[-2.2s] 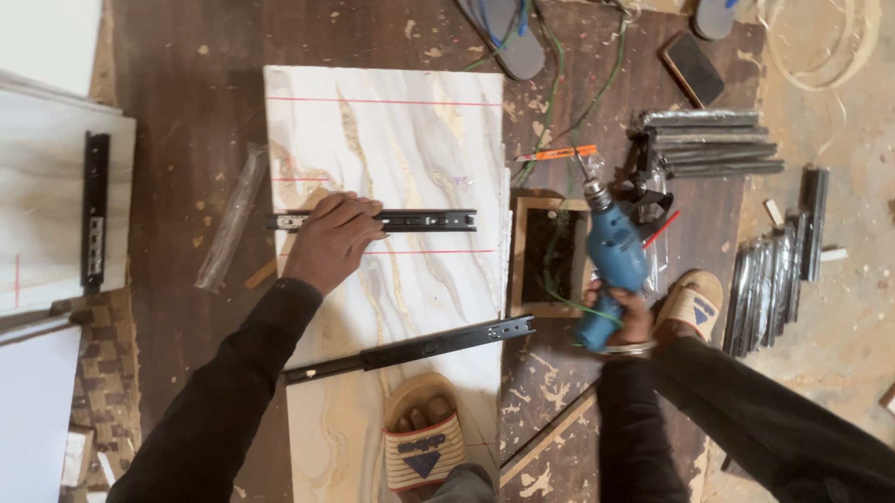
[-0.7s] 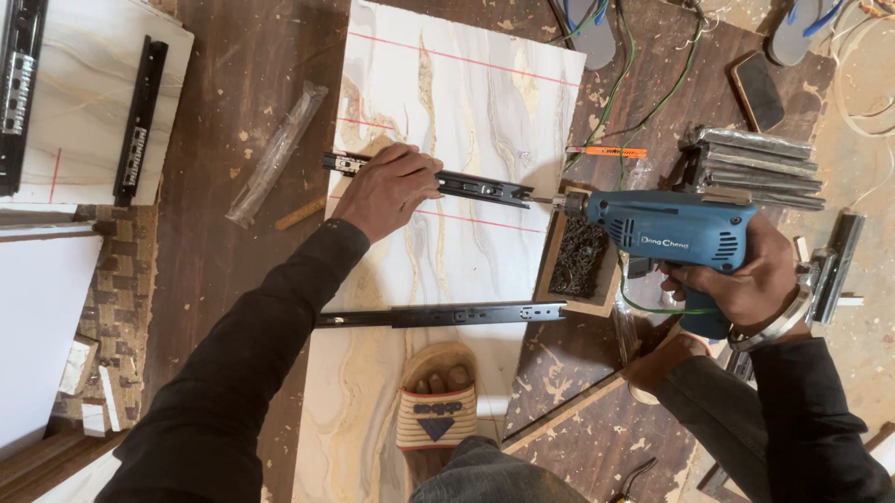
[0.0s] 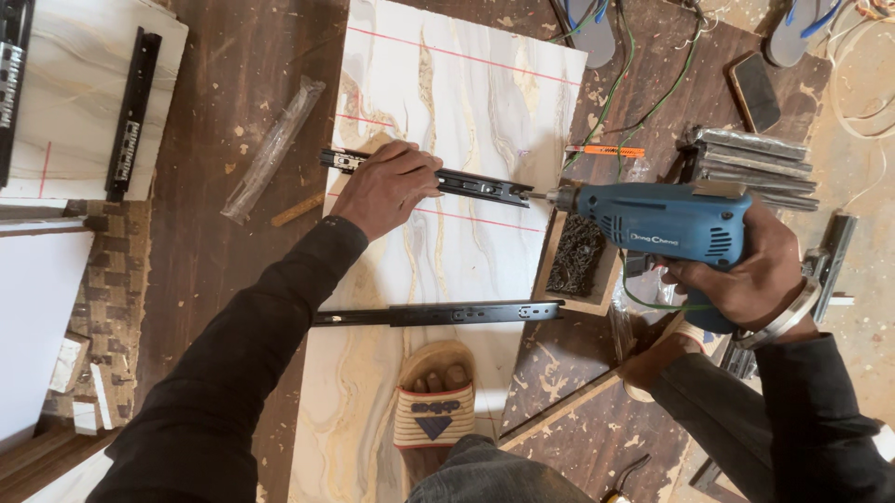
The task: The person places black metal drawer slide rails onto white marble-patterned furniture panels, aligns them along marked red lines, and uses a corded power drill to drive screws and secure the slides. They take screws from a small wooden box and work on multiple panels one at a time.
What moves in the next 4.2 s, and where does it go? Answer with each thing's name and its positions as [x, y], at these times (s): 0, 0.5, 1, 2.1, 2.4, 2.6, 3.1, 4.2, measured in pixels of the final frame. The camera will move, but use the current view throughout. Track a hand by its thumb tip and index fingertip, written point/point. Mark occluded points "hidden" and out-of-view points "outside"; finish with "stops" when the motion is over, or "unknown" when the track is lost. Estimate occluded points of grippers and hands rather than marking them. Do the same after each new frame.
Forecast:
blue corded power drill: [664, 226] [622, 223] [626, 222] [619, 207] [606, 208] [615, 210] [604, 227] [849, 292]
left hand: [436, 194]/[429, 188] [436, 194]/[428, 188] [436, 194]/[428, 188] [436, 196]/[432, 186] [433, 194]/[432, 188] [427, 193]/[429, 195] [428, 194]/[431, 195] [559, 228]/[557, 210]
right hand: [674, 265]/[694, 199] [654, 260]/[646, 178] [662, 268]/[653, 174] [645, 237]/[602, 168] [641, 245]/[587, 166] [658, 249]/[605, 167] [634, 255]/[589, 185] [830, 342]/[803, 325]

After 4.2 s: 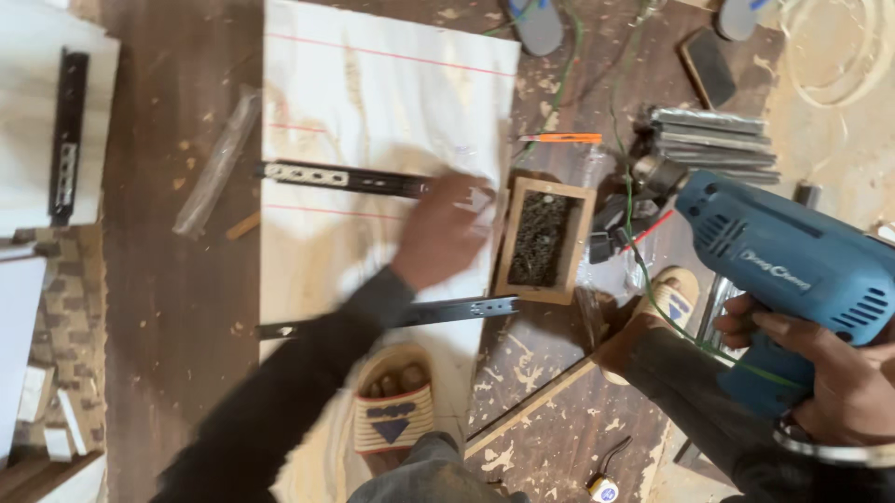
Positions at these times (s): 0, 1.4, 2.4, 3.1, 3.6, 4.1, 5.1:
blue corded power drill: [783, 265] [715, 293] [601, 327] [628, 333] [605, 317] [609, 298] [530, 251]
small dark screw: hidden [541, 194] [441, 204] [456, 256] [431, 244] [429, 225] [369, 193]
left hand: [500, 220]/[496, 202] [523, 186]/[535, 174] [432, 201]/[436, 191] [394, 223]/[388, 212] [286, 187]/[281, 154] [306, 199]/[290, 172] [293, 176]/[273, 157]
right hand: [766, 316]/[744, 300] [714, 340]/[744, 268] [623, 348]/[603, 298] [643, 324]/[619, 297] [646, 314]/[608, 272] [637, 324]/[607, 252] [515, 278]/[541, 189]

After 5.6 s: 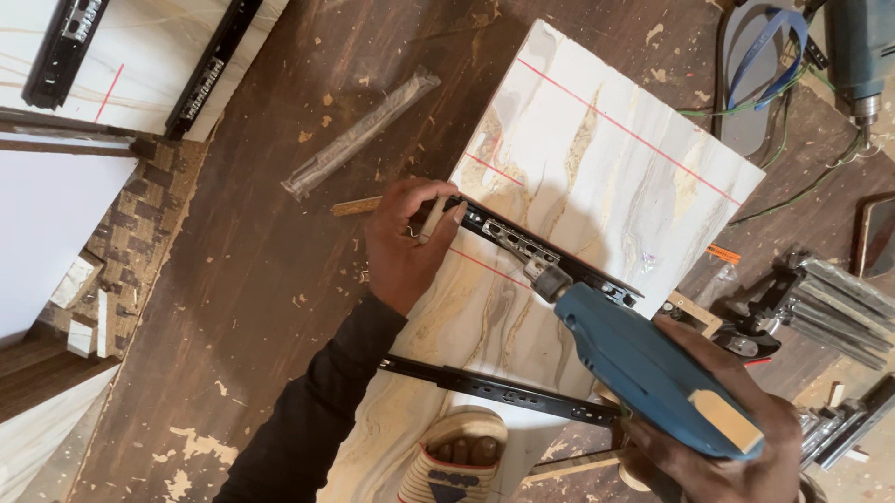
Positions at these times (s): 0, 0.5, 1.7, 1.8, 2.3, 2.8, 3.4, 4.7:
blue corded power drill: [646, 366] [622, 346] [609, 344] [600, 344] [597, 321] [596, 319] [603, 316] [670, 408]
short black drawer slide with silver bearing cage: [545, 254] [545, 251] [543, 252] [541, 251] [519, 234] [501, 225] [499, 225] [546, 254]
left hand: [458, 210]/[450, 189] [461, 210]/[453, 189] [460, 210]/[455, 190] [460, 211]/[455, 191] [465, 210]/[457, 190] [464, 210]/[456, 189] [466, 210]/[458, 189] [476, 231]/[484, 216]
right hand: [647, 417]/[673, 327] [619, 408]/[647, 314] [601, 395]/[634, 302] [600, 400]/[629, 299] [614, 384]/[621, 264] [601, 382]/[613, 252] [612, 378]/[621, 249] [650, 460]/[696, 368]

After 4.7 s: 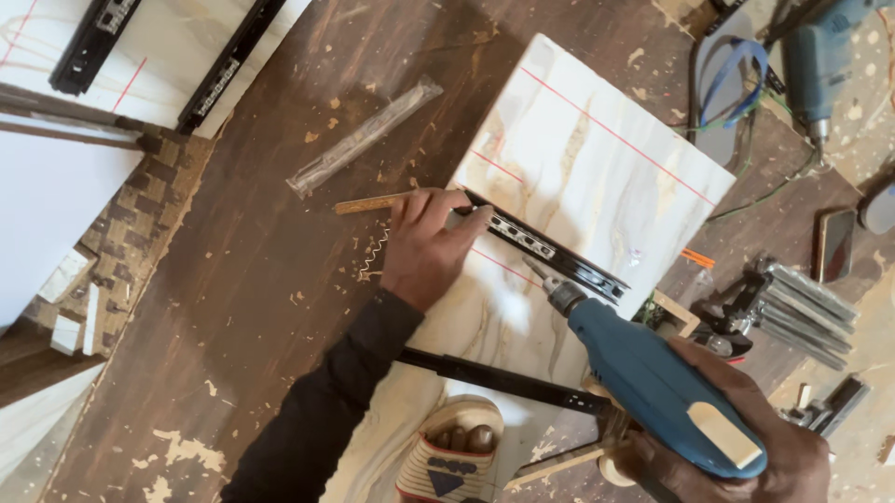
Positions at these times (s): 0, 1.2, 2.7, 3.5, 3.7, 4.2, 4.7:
blue corded power drill: [657, 383] [646, 436] [642, 328] [671, 378] [675, 377] [636, 393] [665, 330]
small dark screw: hidden hidden hidden hidden hidden [492, 249] [541, 210]
left hand: [479, 225]/[487, 211] [481, 234]/[481, 234] [483, 255]/[502, 223] [487, 201]/[502, 182] [491, 177]/[501, 176] [477, 234]/[496, 232] [425, 218]/[440, 220]
right hand: [641, 429]/[679, 347] [639, 490]/[674, 401] [628, 370]/[655, 288] [670, 384]/[704, 327] [677, 398]/[689, 341] [621, 419]/[657, 354] [644, 360]/[678, 290]

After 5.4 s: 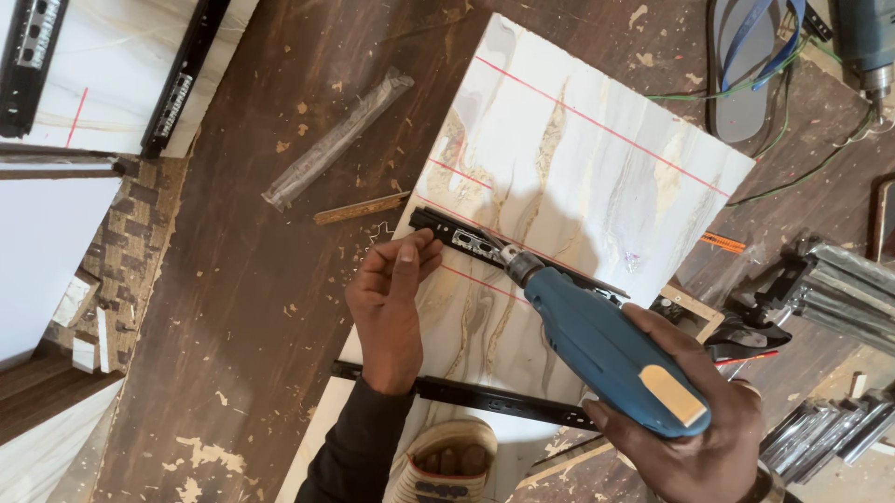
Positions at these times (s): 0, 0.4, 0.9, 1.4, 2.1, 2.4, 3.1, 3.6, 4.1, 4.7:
blue corded power drill: [610, 349] [612, 344] [613, 347] [616, 394] [648, 394] [695, 376] [630, 324] [621, 323] stops
small dark screw: [497, 225] [489, 228] [471, 238] [454, 247] [458, 258] [476, 246] [471, 230] stops
left hand: [405, 250]/[423, 244] [410, 246]/[426, 243] [411, 249]/[427, 243] [418, 251]/[438, 245] [442, 251]/[469, 252] [463, 249]/[492, 241] [478, 261]/[488, 217] [480, 252]/[492, 220] stops
right hand: [598, 405]/[638, 309] [603, 403]/[642, 310] [601, 404]/[641, 310] [625, 433]/[650, 350] [700, 405]/[668, 353] [736, 369]/[697, 310] [628, 384]/[653, 272] [619, 386]/[642, 267] [620, 389]/[642, 268] [624, 394]/[651, 272]

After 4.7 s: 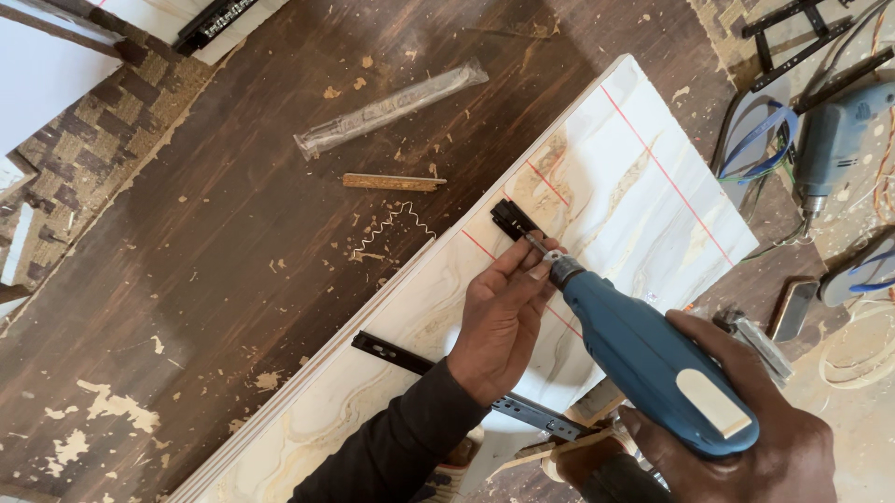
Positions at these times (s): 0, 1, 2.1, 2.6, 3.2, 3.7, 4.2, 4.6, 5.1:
blue corded power drill: [654, 361] [641, 342] [669, 421] outside [648, 466] [603, 437] [612, 423] stops
long extended black drawer slide: [492, 401] [492, 401] [492, 401] [492, 401] [489, 410] [511, 381] [517, 366] [509, 349] [531, 357]
left hand: [542, 266]/[551, 239] [582, 266]/[613, 263] [493, 255]/[471, 208] [498, 253]/[486, 189] [444, 397]/[466, 346] [479, 364]/[496, 346] [472, 345]/[495, 327] [433, 289]/[429, 260] [453, 275]/[417, 237]
right hand: [645, 415]/[689, 318] [640, 403]/[670, 279] [633, 415]/[694, 323] outside [650, 443]/[623, 424] [671, 444]/[651, 456] [615, 444]/[601, 452] [609, 451]/[604, 455] [695, 380]/[728, 370]

